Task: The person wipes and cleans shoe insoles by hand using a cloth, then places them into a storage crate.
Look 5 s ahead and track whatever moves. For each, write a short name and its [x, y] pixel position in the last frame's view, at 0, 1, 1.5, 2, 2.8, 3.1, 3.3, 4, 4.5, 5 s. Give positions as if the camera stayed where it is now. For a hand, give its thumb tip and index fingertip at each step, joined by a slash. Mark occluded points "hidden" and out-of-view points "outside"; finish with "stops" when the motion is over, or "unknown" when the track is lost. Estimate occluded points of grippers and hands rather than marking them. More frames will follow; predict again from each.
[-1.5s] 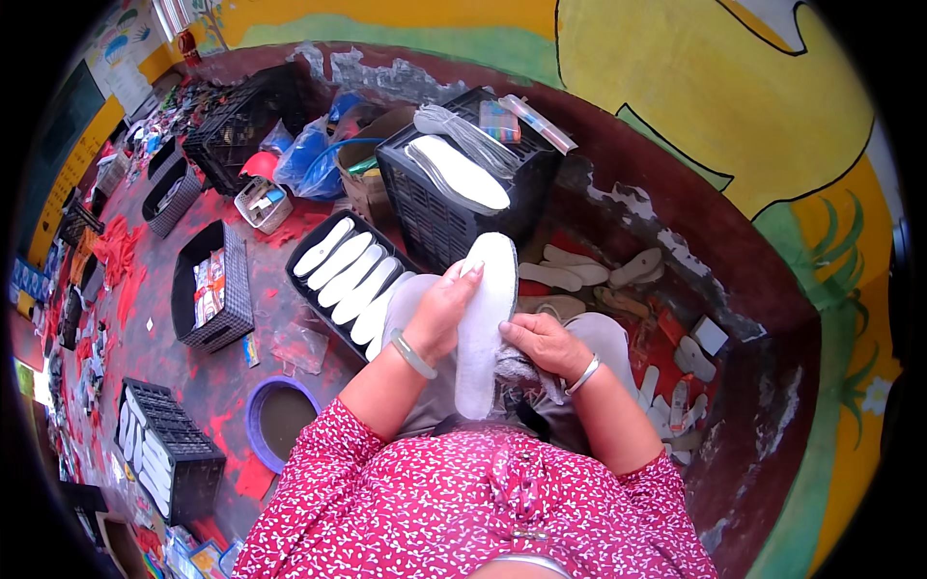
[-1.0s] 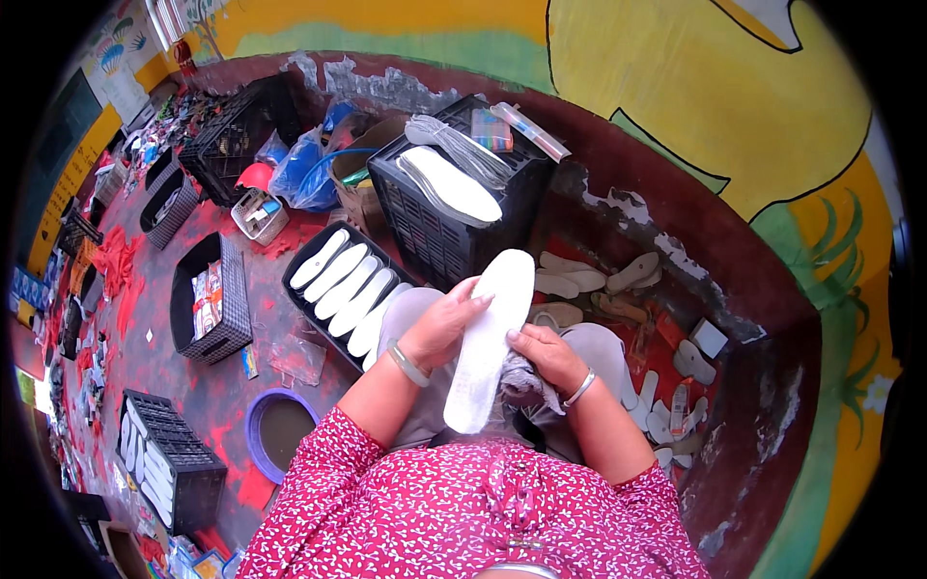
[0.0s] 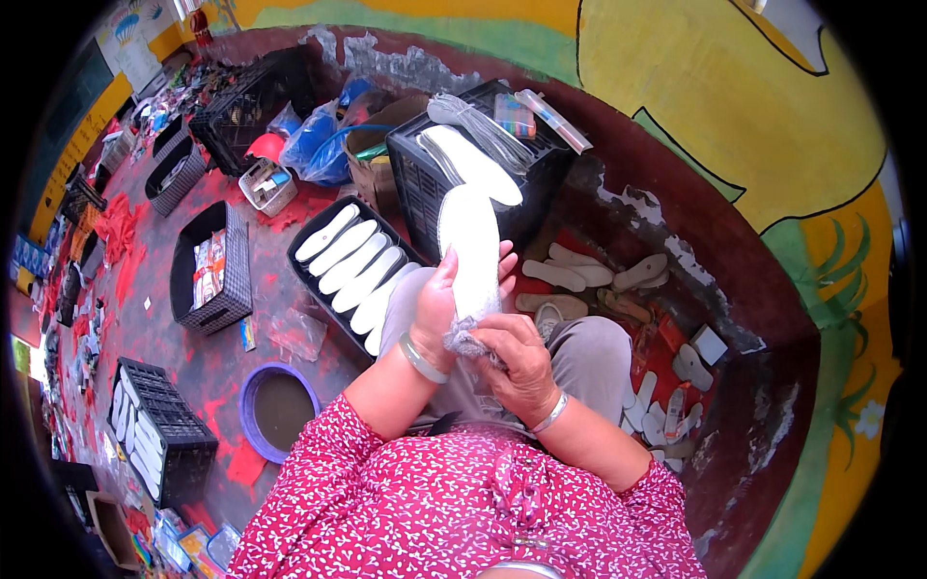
pair of white insoles with green undersides: [472, 268] [484, 269] [458, 271] [450, 263] [437, 248] [437, 257] [408, 239] [459, 257] [435, 248] [470, 268]
grey cloth: [471, 340] [492, 314] [570, 265] [475, 343] [479, 278] [477, 316] [517, 348] [520, 331] [514, 340] [506, 317]
left hand: [451, 246]/[496, 238] [476, 257]/[528, 253] [428, 248]/[475, 234] [418, 240]/[470, 214] [431, 242]/[460, 214] [420, 246]/[447, 220] [382, 221]/[406, 187] [451, 256]/[479, 225] [431, 243]/[461, 223] [475, 279]/[503, 258]
right hand: [478, 354]/[475, 336] [502, 296]/[508, 283] [583, 257]/[603, 221] [484, 349]/[485, 329] [468, 313]/[468, 289] [482, 342]/[481, 319] [529, 325]/[527, 317] [518, 296]/[512, 267] [522, 325]/[505, 301] [489, 325]/[499, 281]

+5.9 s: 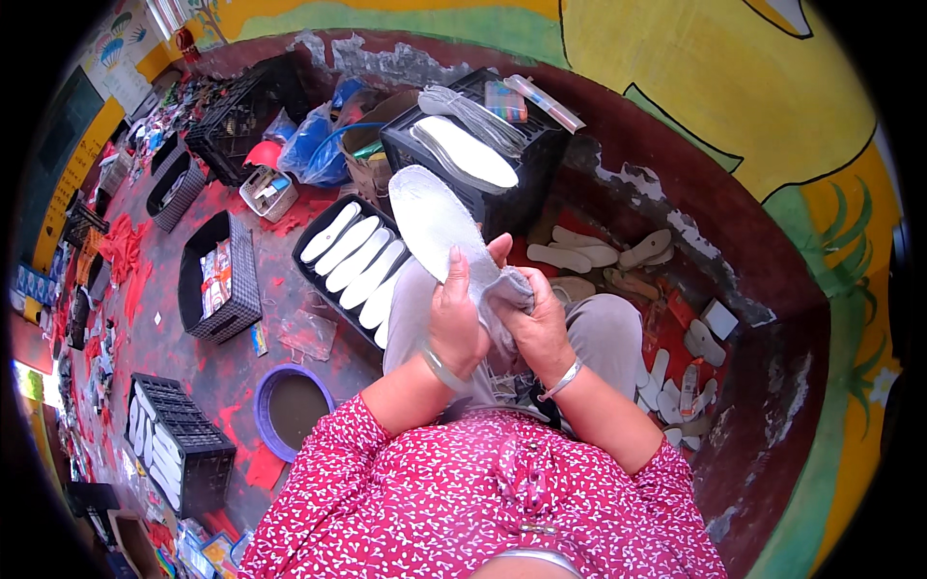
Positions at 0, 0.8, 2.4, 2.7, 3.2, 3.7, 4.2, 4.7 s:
pair of white insoles with green undersides: [452, 246] [462, 247] [428, 228] [419, 229] [384, 224] [466, 253] [483, 267] [487, 261]
grey cloth: [507, 301] [509, 305] [558, 230] [469, 289] [528, 286] [506, 335] [532, 327] [544, 326]
left hand: [449, 251]/[482, 233] [461, 252]/[486, 230] [417, 218]/[440, 189] [416, 230]/[454, 202] [361, 209]/[387, 182] [449, 255]/[497, 249] [462, 261]/[499, 252] [447, 258]/[491, 247]
right hand: [492, 300]/[501, 274] [491, 298]/[502, 276] [611, 221]/[579, 197] [464, 309]/[454, 258] [540, 305]/[533, 300] [486, 322]/[502, 293] [510, 308]/[510, 298] [523, 306]/[522, 298]

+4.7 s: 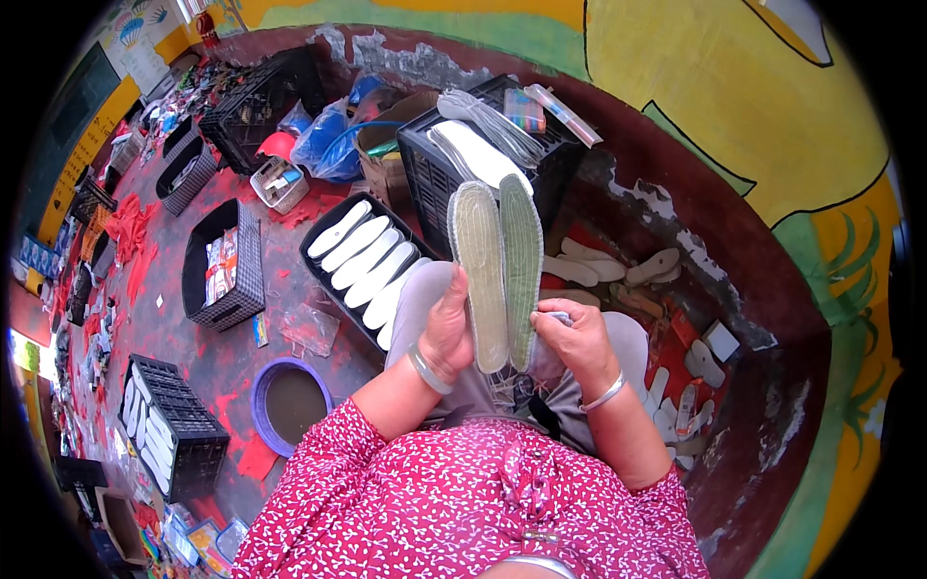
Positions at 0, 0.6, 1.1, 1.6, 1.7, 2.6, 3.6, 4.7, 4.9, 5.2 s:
pair of white insoles with green undersides: [498, 272] [500, 273] [506, 280] [507, 284] [508, 281] [502, 282] [466, 322] [341, 246] [328, 225] [333, 223]
grey cloth: [550, 340] [534, 353] [541, 354] [541, 354] [547, 347] [529, 358] [534, 337] [518, 337] [518, 336] [523, 330]
left hand: [459, 267]/[503, 258] [488, 287]/[509, 267] [494, 287]/[518, 270] [489, 285]/[518, 272] [481, 280]/[515, 272] [504, 294]/[531, 287] [460, 318]/[466, 323] [345, 256]/[345, 254] [331, 237]/[332, 235] [335, 237]/[339, 235]
right hand: [531, 319]/[530, 311] [511, 335]/[517, 322] [522, 331]/[522, 323] [522, 327]/[522, 318] [529, 321]/[527, 313] [514, 342]/[518, 285] [523, 291]/[515, 286] [519, 299]/[512, 306] stops

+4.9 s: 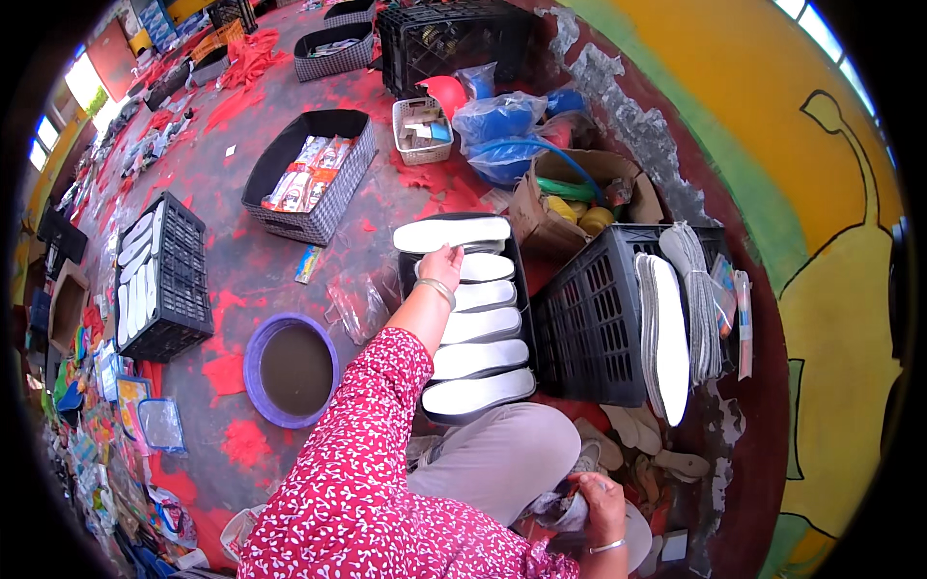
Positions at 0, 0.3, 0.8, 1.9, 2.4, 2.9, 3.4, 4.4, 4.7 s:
left hand: [444, 242]/[446, 239] [447, 238]/[451, 238] [450, 247]/[451, 247] [473, 243]/[458, 226] [483, 261]/[475, 240] [490, 257]/[478, 230] [623, 416]/[659, 364] [656, 391]/[662, 353] [664, 365]/[659, 346]

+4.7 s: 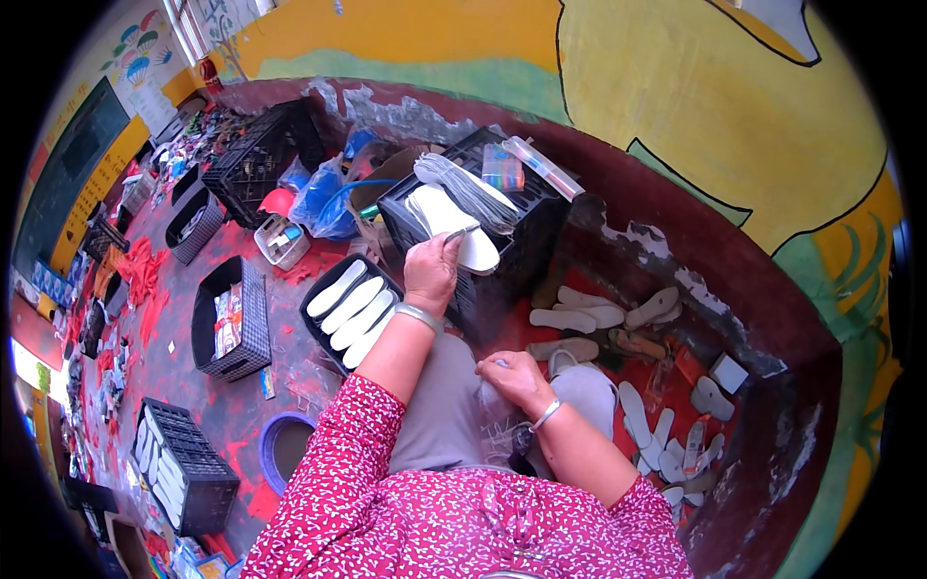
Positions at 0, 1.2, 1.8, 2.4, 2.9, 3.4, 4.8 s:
white insole: [455, 226] [451, 218] [450, 219] [453, 221] [451, 220] [454, 225] [421, 202]
left hand: [463, 244]/[454, 237] [452, 249]/[457, 240] [459, 251]/[460, 244] [468, 259]/[462, 248] [462, 249]/[461, 247] [454, 257]/[461, 244] [420, 212]/[424, 204]
right hand: [482, 366]/[479, 369] [479, 368]/[478, 371] [479, 369]/[479, 370] [481, 369]/[480, 370] [481, 370]/[480, 370] [481, 370]/[481, 370] [483, 294]/[487, 261]

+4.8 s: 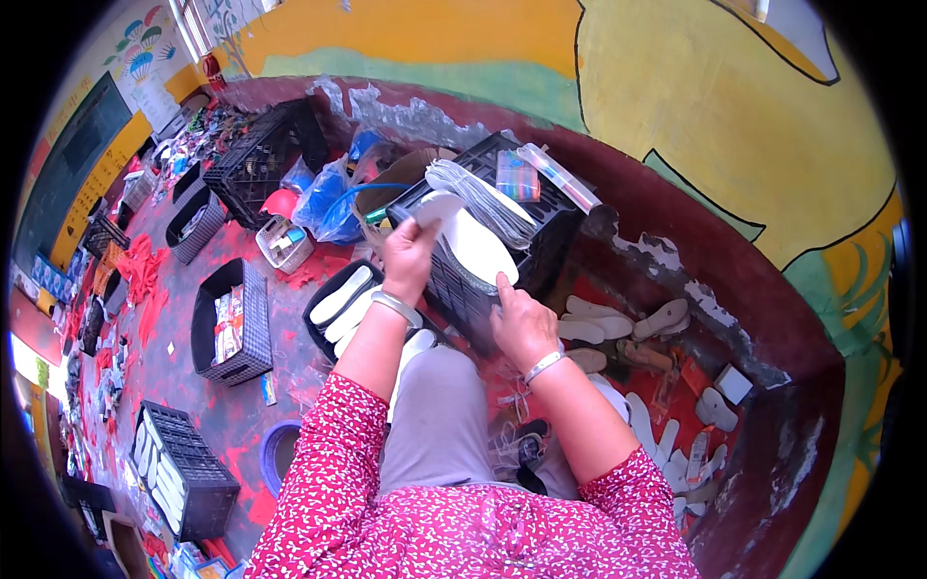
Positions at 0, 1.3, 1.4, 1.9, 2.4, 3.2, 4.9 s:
grey cloth: hidden [550, 395] [510, 416] [529, 410] [530, 384] [600, 370] [510, 393]
white insole: [433, 211] [465, 428] [468, 424] [496, 425] [510, 441] [500, 429] [482, 386]
left hand: [433, 223]/[437, 214] [465, 416]/[469, 382] [467, 409]/[470, 377] [497, 414]/[504, 388] [524, 436]/[537, 412] [503, 410]/[515, 401] [449, 325]/[469, 340]
right hand: [497, 310]/[502, 275] [591, 390]/[557, 363] [534, 425]/[521, 375] [529, 404]/[551, 358] [552, 380]/[535, 359] [617, 317]/[607, 315] [497, 395]/[502, 389]

